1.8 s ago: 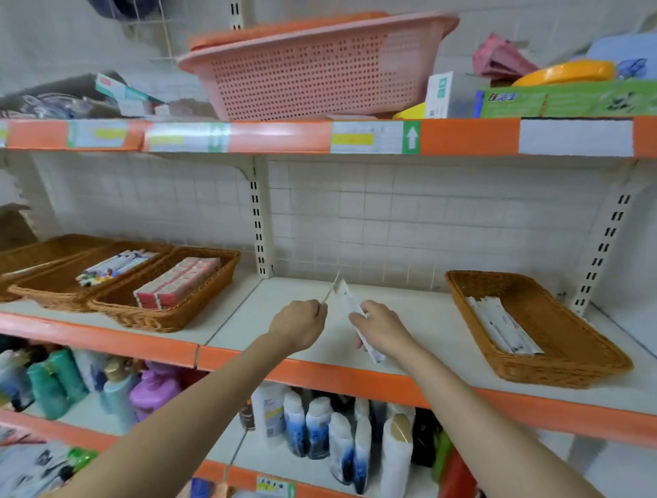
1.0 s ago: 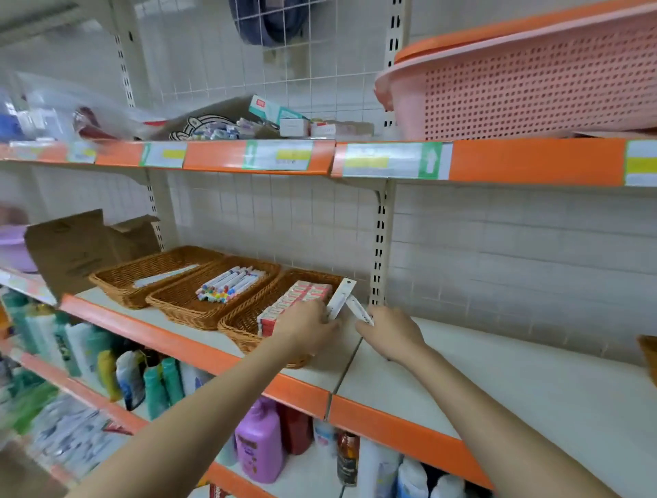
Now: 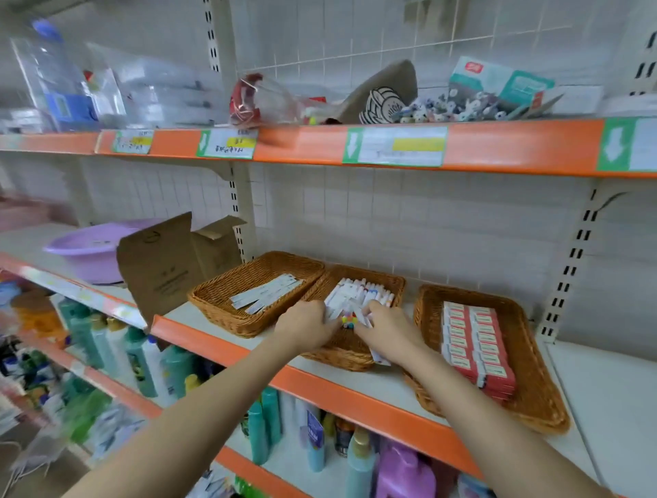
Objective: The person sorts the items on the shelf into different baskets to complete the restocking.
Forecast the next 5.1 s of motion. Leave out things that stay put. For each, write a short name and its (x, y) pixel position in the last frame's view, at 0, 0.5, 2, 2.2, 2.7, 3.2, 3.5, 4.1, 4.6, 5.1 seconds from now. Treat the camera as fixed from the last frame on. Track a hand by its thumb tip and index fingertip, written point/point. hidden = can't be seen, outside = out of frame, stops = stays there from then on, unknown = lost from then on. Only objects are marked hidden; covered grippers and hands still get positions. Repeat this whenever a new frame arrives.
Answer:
flat white packaged ruler: (330, 310) (280, 276) (269, 287) hidden hidden hidden hidden hidden hidden hidden
flat white packaged ruler: (368, 329) (315, 287) (264, 288) hidden hidden hidden hidden hidden hidden hidden
left hand: (342, 316)/(320, 325) (290, 275)/(272, 286) (271, 298)/(275, 299) (283, 307)/(287, 289) (344, 397)/(346, 343) (489, 415)/(480, 356) (610, 443)/(592, 380) outside outside outside
right hand: (355, 318)/(362, 315) (306, 283)/(311, 274) (252, 303)/(274, 289) (257, 324)/(286, 298) (313, 427)/(355, 373) (457, 434)/(502, 383) (578, 461)/(630, 417) outside outside outside

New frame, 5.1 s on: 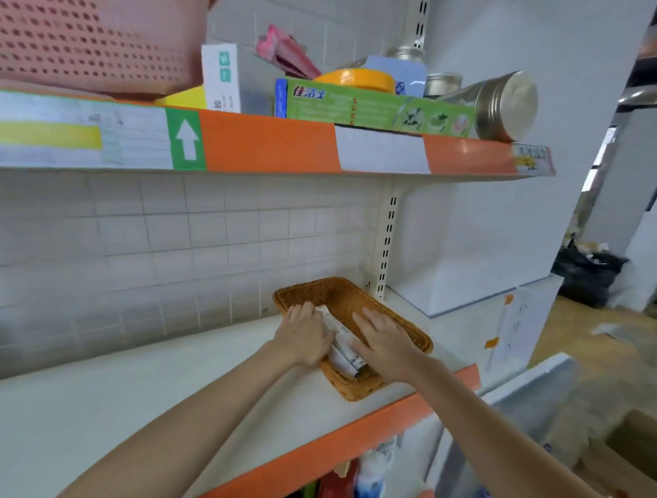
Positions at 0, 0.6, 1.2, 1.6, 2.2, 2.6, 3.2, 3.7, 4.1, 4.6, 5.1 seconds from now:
flat white packaged ruler: hidden hidden (327, 320) (328, 315) (264, 343) (92, 475) outside outside hidden hidden hidden
flat white packaged ruler: hidden hidden (341, 327) (346, 316) (303, 328) (167, 435) outside outside hidden hidden hidden
left hand: (333, 326)/(319, 315) (331, 331)/(309, 317) (329, 321)/(319, 316) (328, 316)/(324, 309) (266, 335)/(257, 339) (94, 464)/outside outside outside unknown
right hand: (349, 336)/(353, 309) (336, 328)/(333, 307) (345, 336)/(339, 329) (351, 318)/(344, 310) (300, 329)/(292, 323) (159, 441)/(161, 418) outside outside unknown

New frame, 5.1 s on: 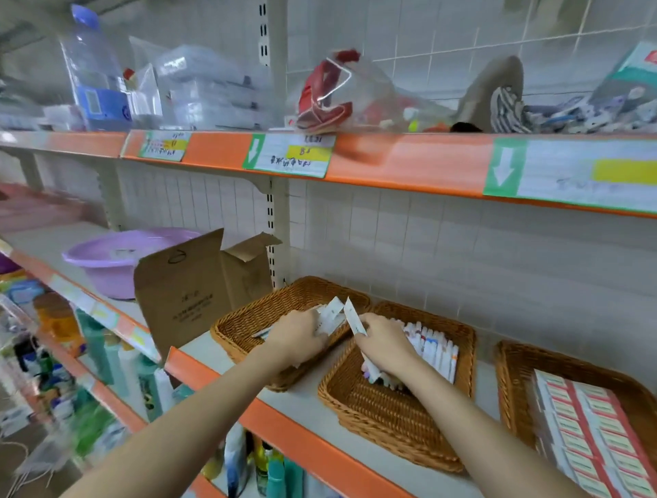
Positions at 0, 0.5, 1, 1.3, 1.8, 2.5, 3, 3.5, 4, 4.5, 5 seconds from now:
flat white packaged ruler: (321, 324) (289, 314) (302, 315) (300, 326) hidden hidden hidden hidden hidden hidden hidden
flat white packaged ruler: (361, 334) (329, 317) (319, 328) (311, 333) hidden hidden hidden hidden hidden hidden hidden
left hand: (326, 329)/(314, 330) (296, 316)/(280, 322) (306, 323)/(295, 319) (297, 328)/(298, 320) (334, 385)/(328, 350) outside/(565, 445) outside unknown
right hand: (356, 330)/(352, 322) (324, 316)/(323, 306) (311, 325)/(324, 324) (300, 337)/(320, 326) (328, 436)/(364, 381) outside outside unknown

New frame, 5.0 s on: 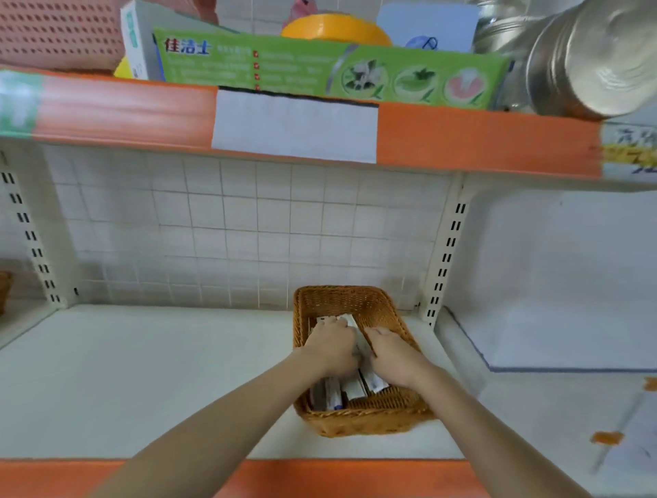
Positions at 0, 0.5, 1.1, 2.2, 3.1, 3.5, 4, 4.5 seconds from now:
flat white packaged ruler: hidden (341, 350) (344, 322) (90, 378) outside outside outside outside
flat white packaged ruler: hidden (364, 356) (365, 353) (154, 398) outside outside outside outside
left hand: (358, 350)/(349, 333) (366, 347)/(334, 322) (344, 329)/(342, 322) (80, 388)/(73, 391) outside outside outside outside
right hand: (371, 353)/(363, 325) (378, 352)/(366, 332) (370, 355)/(370, 349) (147, 392)/(168, 380) outside outside outside outside

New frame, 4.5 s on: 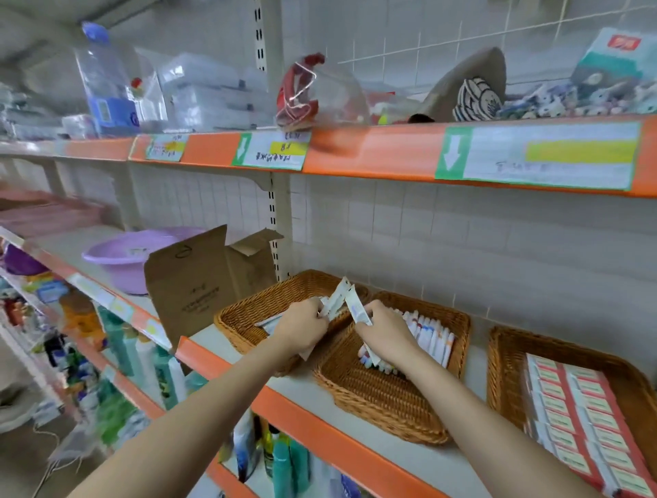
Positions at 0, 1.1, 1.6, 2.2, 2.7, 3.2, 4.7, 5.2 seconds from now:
flat white packaged ruler: (327, 311) (297, 308) (300, 314) hidden hidden hidden hidden hidden
flat white packaged ruler: (362, 320) (310, 318) (310, 324) hidden hidden hidden hidden hidden
left hand: (323, 315)/(320, 318) (298, 312)/(303, 301) (299, 319)/(300, 309) (357, 382)/(356, 345) outside/(551, 467) outside unknown
right hand: (359, 321)/(360, 316) (310, 310)/(319, 308) (304, 320)/(317, 320) (337, 409)/(374, 366) outside outside unknown

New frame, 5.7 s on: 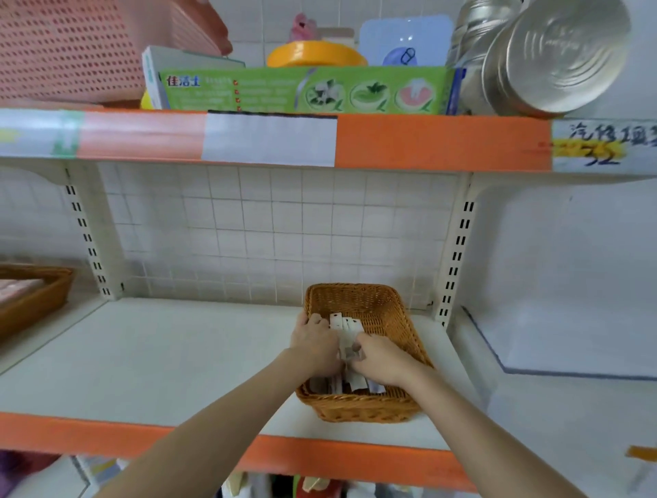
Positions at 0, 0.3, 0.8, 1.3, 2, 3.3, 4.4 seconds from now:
white marker with blue band: hidden hidden hidden (331, 307) (111, 359) outside outside
white marker with purple band: hidden hidden hidden (353, 327) (161, 355) outside outside
left hand: (344, 351)/(328, 338) (349, 350)/(328, 341) (344, 334)/(333, 340) (334, 298)/(327, 306) (106, 357)/(107, 357) outside outside
right hand: (348, 356)/(350, 347) (352, 360)/(354, 358) (340, 373)/(350, 363) (346, 338)/(356, 326) (152, 362)/(164, 341) outside outside

